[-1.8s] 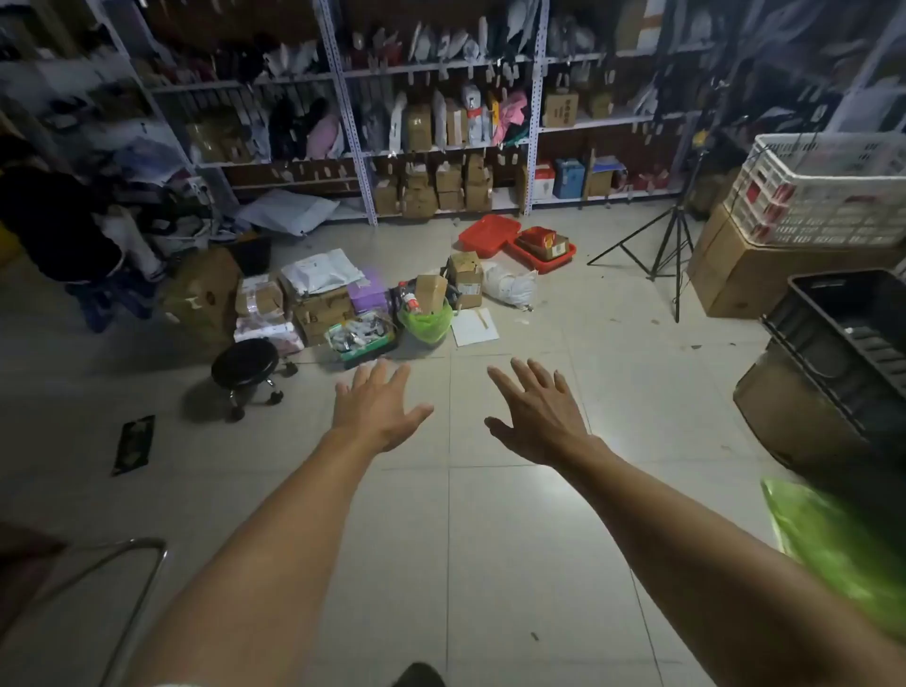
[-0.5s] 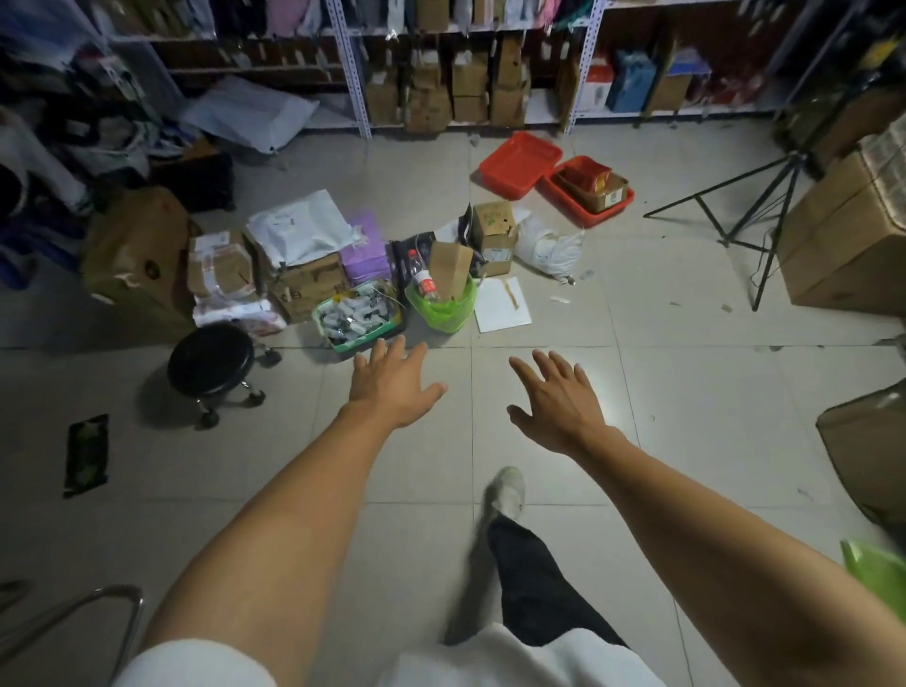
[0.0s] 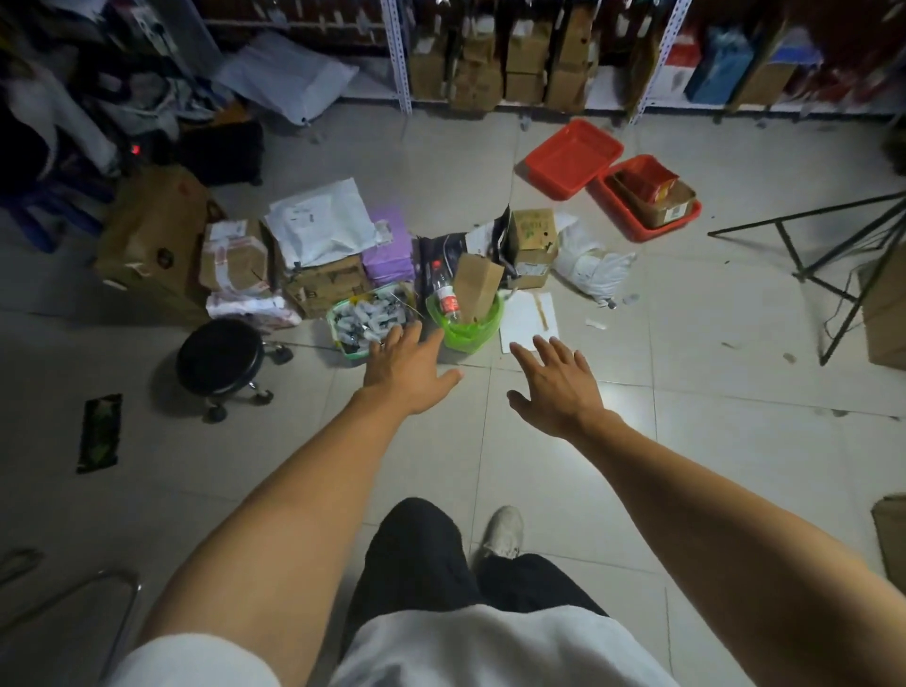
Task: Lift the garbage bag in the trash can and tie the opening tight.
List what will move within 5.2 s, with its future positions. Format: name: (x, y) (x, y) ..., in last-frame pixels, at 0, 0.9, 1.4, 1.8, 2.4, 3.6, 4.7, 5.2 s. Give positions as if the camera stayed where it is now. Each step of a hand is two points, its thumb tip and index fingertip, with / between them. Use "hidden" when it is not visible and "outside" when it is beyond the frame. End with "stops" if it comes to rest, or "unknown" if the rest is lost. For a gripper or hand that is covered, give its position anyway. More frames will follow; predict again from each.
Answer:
left hand: (461, 367)/(437, 324) (422, 267)/(414, 245) (447, 289)/(439, 272) (451, 301)/(441, 279) (459, 307)/(444, 282) (459, 301)/(444, 280) (434, 302)/(435, 303) (436, 309)/(441, 313)
right hand: (507, 390)/(516, 340) (466, 283)/(479, 257) (475, 298)/(482, 277) (463, 302)/(472, 283) (468, 312)/(476, 290) (473, 298)/(486, 284) (492, 316)/(490, 319) (492, 319)/(489, 315)

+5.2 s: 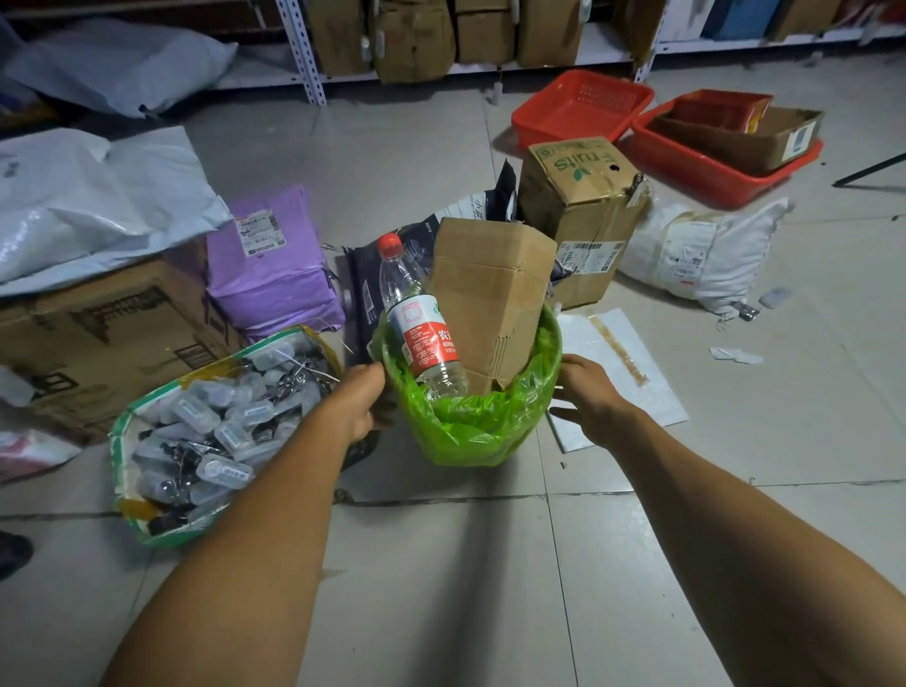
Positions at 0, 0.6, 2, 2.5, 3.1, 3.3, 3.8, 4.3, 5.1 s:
green garbage bag: (473, 405) (468, 395) (464, 387) (461, 356) (469, 356) (468, 350) stops
left hand: (391, 370)/(405, 379) (384, 354)/(391, 351) (381, 363)/(388, 369) (352, 286)/(351, 291) (364, 260)/(374, 270) (361, 230)/(376, 244) (363, 232)/(368, 248) (377, 243)/(381, 260) (406, 227)/(385, 256)
right hand: (545, 371)/(535, 365) (563, 363)/(559, 343) (565, 350)/(567, 355) (562, 296)/(565, 291) (557, 292)/(548, 289) (568, 267)/(554, 254) (585, 246)/(564, 244) (575, 246)/(564, 260) (571, 212)/(568, 206)

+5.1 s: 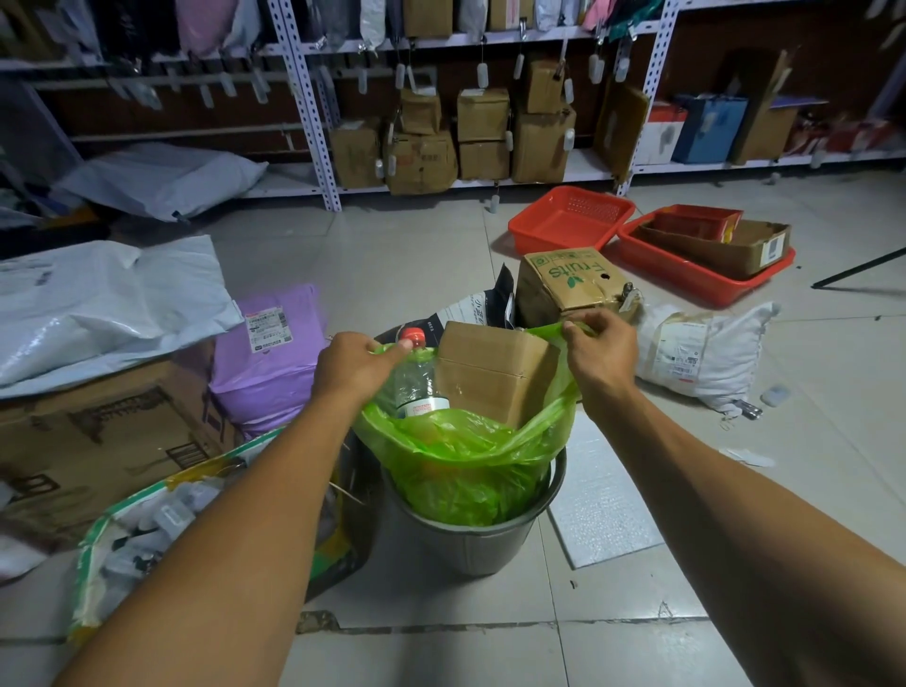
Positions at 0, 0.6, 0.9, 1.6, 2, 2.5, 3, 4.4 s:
green garbage bag: (467, 452) (469, 447) (465, 440) (461, 435) (467, 431) (471, 432) (477, 408) (477, 418)
left hand: (409, 336)/(388, 362) (379, 309)/(382, 336) (361, 298)/(369, 321) (331, 277)/(352, 289) (354, 301)/(372, 318) (376, 282)/(392, 302) (409, 244)/(429, 233) (499, 287)/(505, 286)
right hand: (566, 322)/(564, 317) (549, 313)/(544, 319) (546, 303)/(540, 297) (561, 324)/(567, 312) (574, 376)/(584, 392) (589, 344)/(585, 349) (559, 239)/(558, 262) (501, 291)/(508, 281)

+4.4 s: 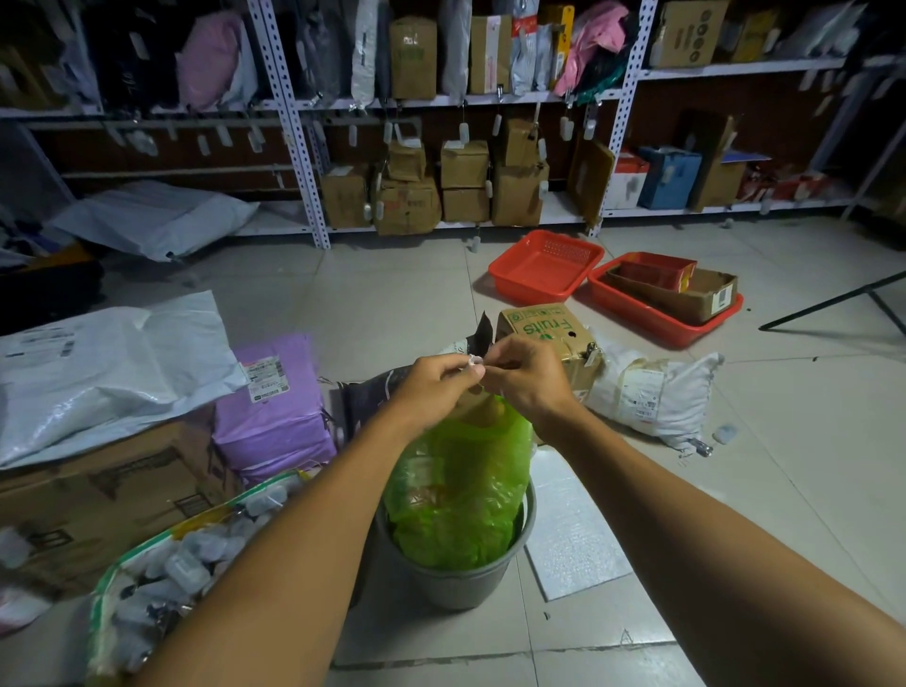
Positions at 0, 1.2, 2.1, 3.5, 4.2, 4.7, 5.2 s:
left hand: (478, 370)/(483, 366) (466, 382)/(477, 393) (458, 388)/(470, 393) (467, 403)/(466, 392) (446, 408)/(445, 399) (437, 397)/(439, 393) (454, 415)/(452, 390)
right hand: (479, 374)/(485, 366) (467, 385)/(463, 388) (475, 394)/(476, 403) (459, 401)/(463, 406) (463, 404)/(465, 396) (471, 403)/(465, 399) (477, 405)/(460, 402)

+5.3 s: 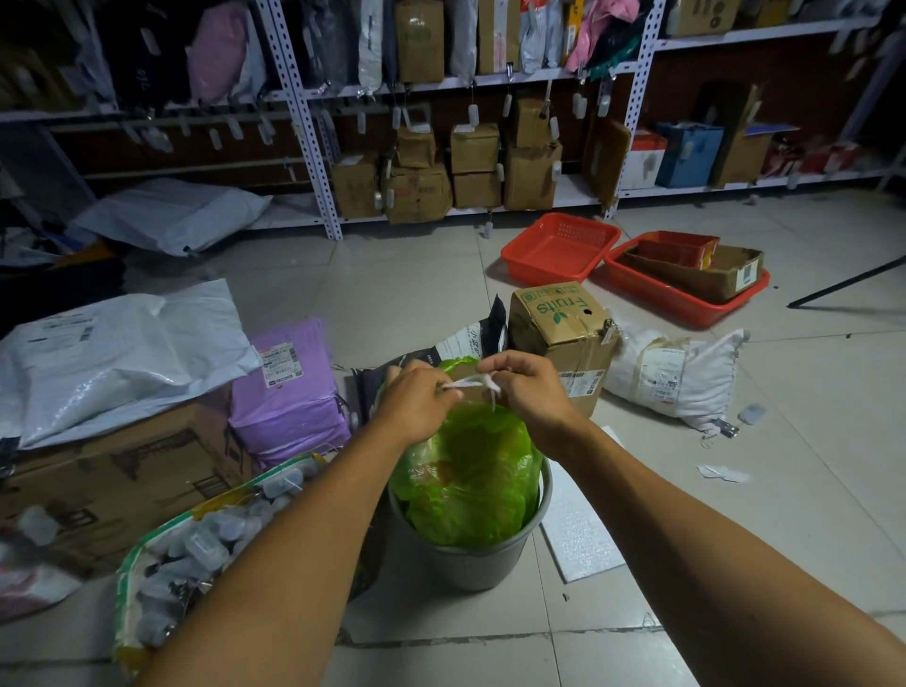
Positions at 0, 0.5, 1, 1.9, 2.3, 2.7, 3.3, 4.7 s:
green garbage bag: (467, 467) (467, 463) (460, 459) (445, 442) (448, 435) (449, 437) (443, 436) (437, 439)
left hand: (459, 391)/(459, 395) (443, 359)/(448, 386) (428, 336)/(437, 358) (424, 307)/(421, 341) (463, 357)/(459, 321) (479, 336)/(475, 343) (438, 314)/(450, 341) (416, 336)/(417, 328)
right hand: (493, 378)/(475, 376) (531, 359)/(511, 362) (486, 380)/(493, 398) (476, 303)/(466, 306) (458, 306)/(464, 316) (440, 302)/(440, 310) (463, 319)/(465, 323) (444, 333)/(443, 326)

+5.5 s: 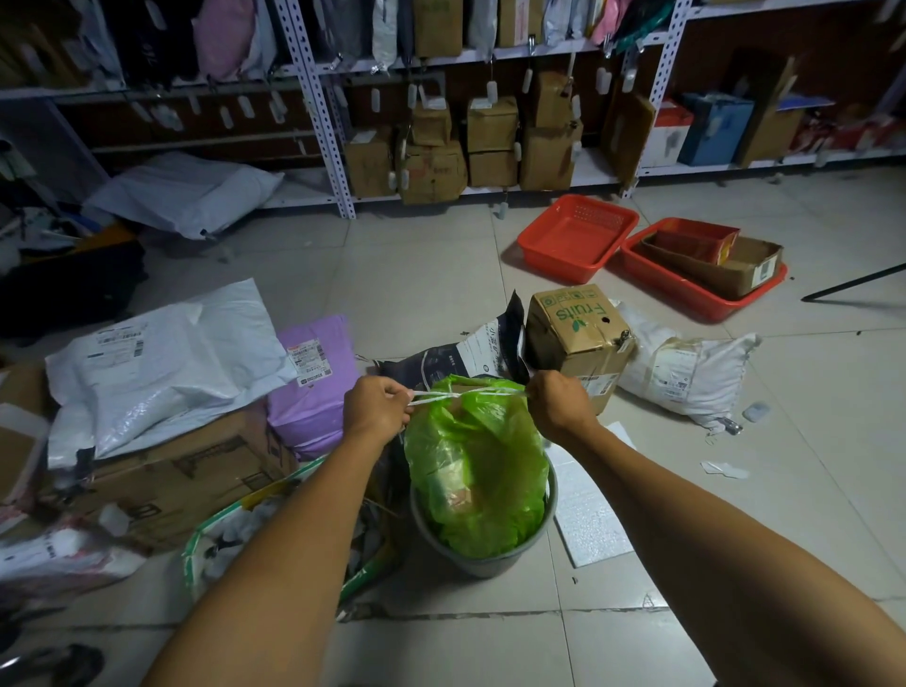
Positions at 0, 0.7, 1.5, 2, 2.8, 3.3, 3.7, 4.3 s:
left hand: (408, 391)/(412, 397) (389, 393)/(398, 397) (432, 344)/(444, 353) (455, 381)/(449, 362) (454, 348)/(463, 344) (462, 390)/(484, 386) (461, 370)/(469, 380) (466, 378)/(467, 400)
right hand: (542, 395)/(534, 398) (573, 399)/(573, 410) (537, 356)/(527, 364) (517, 361)/(507, 366) (458, 377)/(460, 393) (485, 358)/(477, 371) (501, 353)/(500, 346) (475, 347)/(478, 327)

